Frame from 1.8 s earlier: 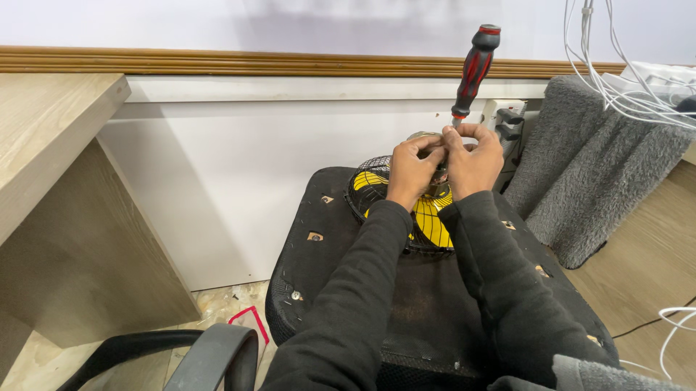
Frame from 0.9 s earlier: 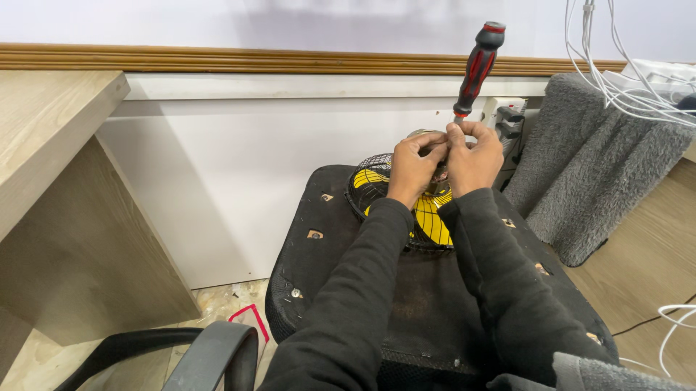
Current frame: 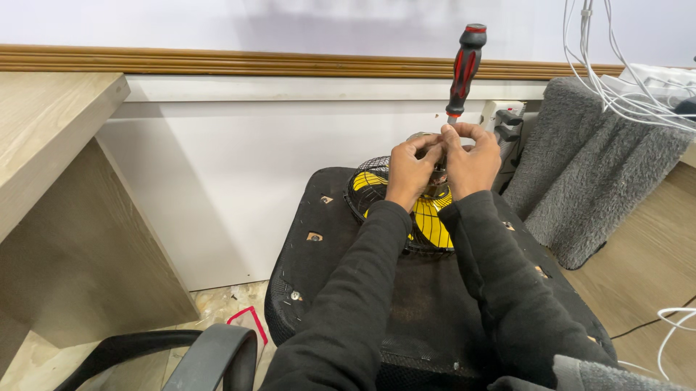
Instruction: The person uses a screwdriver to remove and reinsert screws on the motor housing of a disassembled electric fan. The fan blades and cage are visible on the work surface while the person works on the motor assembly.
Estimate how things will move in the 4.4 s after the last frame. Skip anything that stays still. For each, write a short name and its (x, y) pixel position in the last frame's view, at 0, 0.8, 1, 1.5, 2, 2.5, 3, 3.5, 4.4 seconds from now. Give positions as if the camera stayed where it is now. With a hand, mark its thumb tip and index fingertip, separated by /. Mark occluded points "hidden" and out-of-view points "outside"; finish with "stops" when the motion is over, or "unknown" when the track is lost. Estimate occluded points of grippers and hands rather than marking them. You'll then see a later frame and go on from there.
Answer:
red and black screwdriver: (460, 90) (477, 94) (470, 91) (464, 89) (473, 91) stops

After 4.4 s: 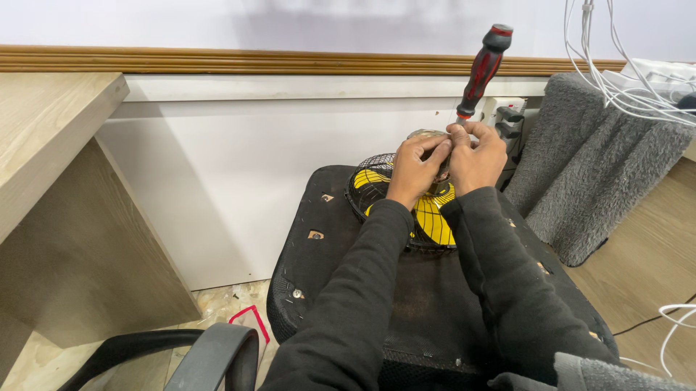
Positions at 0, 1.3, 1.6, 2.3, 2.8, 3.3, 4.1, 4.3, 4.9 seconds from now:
red and black screwdriver: (474, 90) (473, 89) (467, 89) (473, 87) (474, 85) (462, 87) (490, 93) (469, 88) (471, 87)

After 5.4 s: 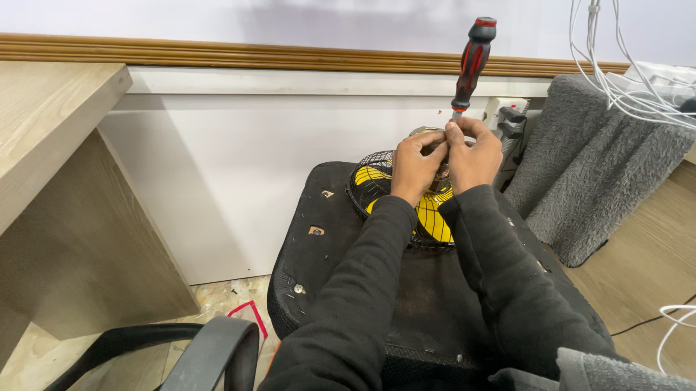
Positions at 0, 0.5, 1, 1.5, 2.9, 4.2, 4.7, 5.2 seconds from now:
red and black screwdriver: (467, 84) (478, 86) (479, 84) (482, 87) (480, 89) (467, 91) (461, 90) (457, 91)
left hand: (449, 140)/(447, 134) (449, 144)/(448, 135) (452, 140)/(454, 133) (452, 143)/(452, 135) (451, 145)/(451, 135) (443, 149)/(444, 142) (440, 149)/(438, 140) (428, 146)/(429, 139)
right hand: (452, 121)/(456, 120) (458, 124)/(464, 124) (457, 124)/(463, 126) (458, 123)/(461, 125) (457, 129)/(461, 128) (450, 128)/(452, 132) (449, 130)/(452, 131) (436, 129)/(434, 133)

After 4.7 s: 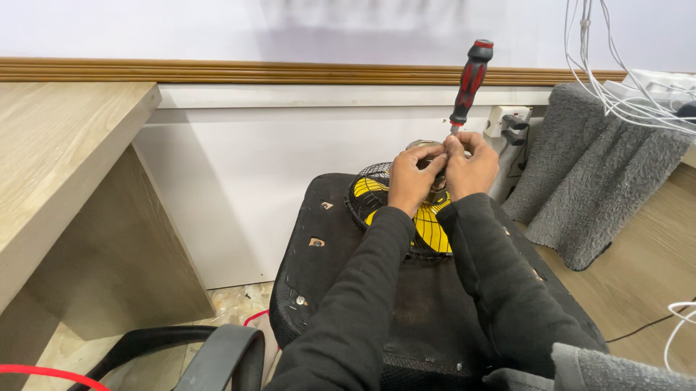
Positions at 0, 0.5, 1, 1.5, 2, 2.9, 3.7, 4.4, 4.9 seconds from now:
red and black screwdriver: (464, 100) (460, 100) (452, 98) (442, 96) (453, 99) (450, 98) (434, 96) stops
left hand: (444, 157)/(443, 148) (432, 154)/(433, 147) (432, 155)/(428, 148) (430, 154)/(429, 148) (433, 156)/(432, 151) (434, 157)/(430, 151) (424, 156)/(421, 151) (424, 156)/(424, 149) (426, 154)/(426, 147)
right hand: (453, 138)/(456, 139) (441, 138)/(438, 141) (438, 135)/(441, 137) (437, 133)/(441, 132) (438, 136)/(445, 138) (436, 137)/(442, 141) (429, 135)/(433, 135) (435, 135)/(435, 136) (432, 131)/(434, 130)

